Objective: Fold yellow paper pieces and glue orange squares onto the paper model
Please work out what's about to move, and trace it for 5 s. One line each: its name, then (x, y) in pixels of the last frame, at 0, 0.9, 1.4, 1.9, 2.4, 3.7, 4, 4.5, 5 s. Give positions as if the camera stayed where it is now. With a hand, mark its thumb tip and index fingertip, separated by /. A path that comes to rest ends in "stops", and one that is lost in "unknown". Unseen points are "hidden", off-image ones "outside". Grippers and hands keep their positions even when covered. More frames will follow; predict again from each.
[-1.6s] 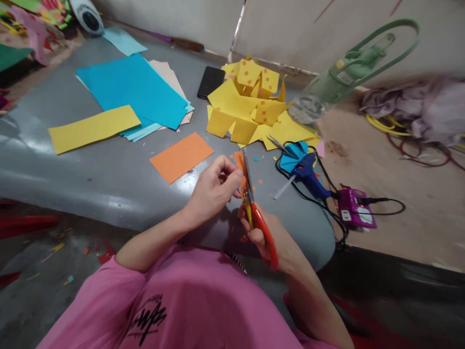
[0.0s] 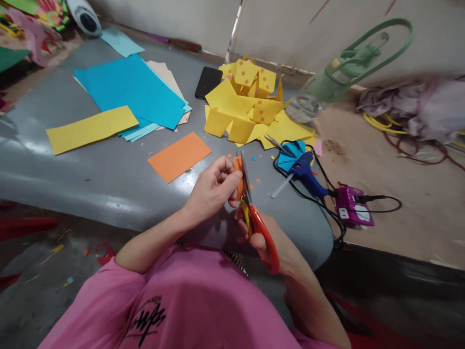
scissors with red and yellow handles: (249, 205) (260, 201) (307, 165) (299, 168) (306, 173) (259, 206) stops
narrow orange paper strip: (238, 174) (239, 180) (249, 188) (247, 196) (245, 174) (240, 148) (240, 148) (243, 151) (244, 151)
left hand: (245, 171)/(230, 176) (243, 173)/(230, 178) (247, 198)/(242, 196) (247, 199)/(238, 206) (245, 174)/(237, 169) (255, 157)/(233, 167) (255, 158)/(235, 167) (256, 159)/(237, 168) (258, 159)/(239, 168)
right hand: (254, 237)/(235, 223) (256, 223)/(246, 217) (253, 182)/(269, 182) (255, 186)/(268, 186) (253, 186)/(267, 187) (262, 247)/(245, 225) (276, 250)/(244, 224) (277, 248)/(246, 226) (274, 248)/(250, 229)

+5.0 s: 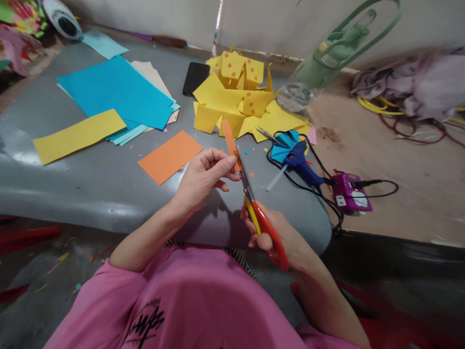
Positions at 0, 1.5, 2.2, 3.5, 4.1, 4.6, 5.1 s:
scissors with red and yellow handles: (251, 200) (265, 172) (247, 201) (252, 199) stops
narrow orange paper strip: (231, 144) (223, 149) (227, 149) (239, 161) (242, 163) (245, 162) (247, 163)
left hand: (245, 152)/(228, 163) (230, 160)/(221, 158) (241, 154)/(222, 163) (252, 167)/(233, 178) (257, 170)/(237, 180) (257, 170)/(239, 179) (260, 170)/(241, 180)
right hand: (264, 241)/(245, 223) (248, 188)/(260, 185) (232, 224)/(240, 220) (255, 233)/(235, 214) (256, 229)/(234, 216) stops

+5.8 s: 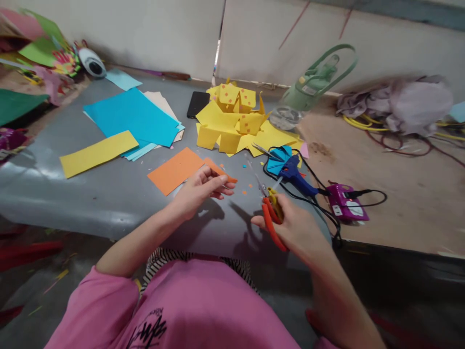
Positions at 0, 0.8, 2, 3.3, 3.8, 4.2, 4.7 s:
scissors with red and yellow handles: (266, 196) (243, 172) stops
narrow orange paper strip: (219, 172) (210, 143) (219, 162) (224, 192) (222, 170) (221, 166) (225, 165)
left hand: (232, 175)/(223, 180) (215, 142)/(210, 143) (231, 164)/(224, 171) (234, 186)/(231, 164) (230, 167)/(219, 171) (228, 167)/(218, 171) (232, 169)/(223, 173)
right hand: (246, 213)/(261, 207) (234, 184)/(243, 180) (224, 168)/(222, 172) (223, 171)/(221, 171) (234, 167)/(233, 165) (226, 175)/(223, 176) (228, 168)/(230, 172)

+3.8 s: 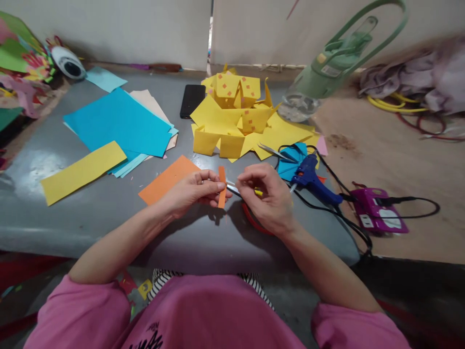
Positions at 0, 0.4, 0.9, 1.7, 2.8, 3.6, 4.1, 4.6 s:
narrow orange paper strip: (222, 186) (220, 181) (225, 180) (232, 192) (230, 188) stops
left hand: (231, 183)/(218, 186) (229, 184)/(218, 186) (234, 187)/(223, 189) (236, 201)/(231, 197) (232, 195)/(224, 198) (232, 182)/(221, 183) (227, 182)/(218, 188) (228, 181)/(217, 187)
right hand: (237, 183)/(235, 181) (227, 192)/(223, 193) (229, 183)/(232, 187) stops

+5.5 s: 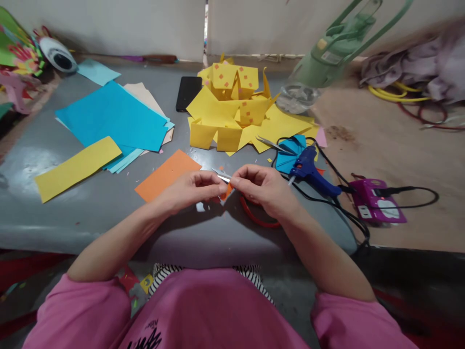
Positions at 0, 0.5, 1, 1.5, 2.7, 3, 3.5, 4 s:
scissors with red and yellow handles: (240, 191) (242, 189) (226, 182) (222, 184) (222, 181) (224, 181) (253, 182) (268, 204)
narrow orange paper strip: (227, 192) (220, 172) (198, 146) (200, 147) (201, 152) (201, 151) (213, 167) (242, 225)
left hand: (230, 186)/(224, 193) (225, 171)/(217, 179) (200, 141)/(196, 156) (201, 145)/(197, 157) (201, 149)/(199, 158) (201, 148)/(199, 158) (216, 161)/(209, 170) (248, 230)/(234, 230)
right hand: (227, 175)/(233, 185) (260, 202)/(254, 188) (214, 208)/(227, 192) (203, 207)/(232, 183) (205, 204)/(230, 187) (212, 203)/(232, 193) (239, 206)/(259, 188) (246, 232)/(261, 207)

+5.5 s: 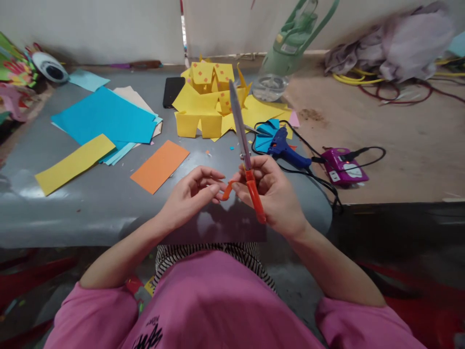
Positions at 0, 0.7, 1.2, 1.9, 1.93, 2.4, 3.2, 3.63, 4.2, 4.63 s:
scissors with red and yellow handles: (248, 167) (253, 176) (226, 187) (234, 224) (233, 226) (233, 233) (238, 185) (232, 189) (244, 174) (241, 174)
narrow orange paper strip: (227, 190) (221, 205) (223, 174) (227, 189) (228, 190) (231, 194) (229, 196) (230, 198) (229, 187) (228, 186)
left hand: (226, 185)/(222, 180) (229, 208)/(220, 209) (228, 178)/(223, 181) (233, 186)/(225, 194) (234, 186)/(225, 194) (236, 192)/(227, 196) (231, 196)/(231, 202) (230, 202)/(231, 206) (230, 185)/(228, 193) (228, 184)/(226, 193)
right hand: (225, 187)/(242, 170) (227, 205)/(235, 179) (232, 182)/(231, 174) (238, 200)/(238, 207) (238, 202)/(237, 208) (236, 210)/(234, 216) (224, 201)/(241, 181) (226, 203)/(235, 185) (224, 194)/(244, 179) (223, 191)/(241, 177)

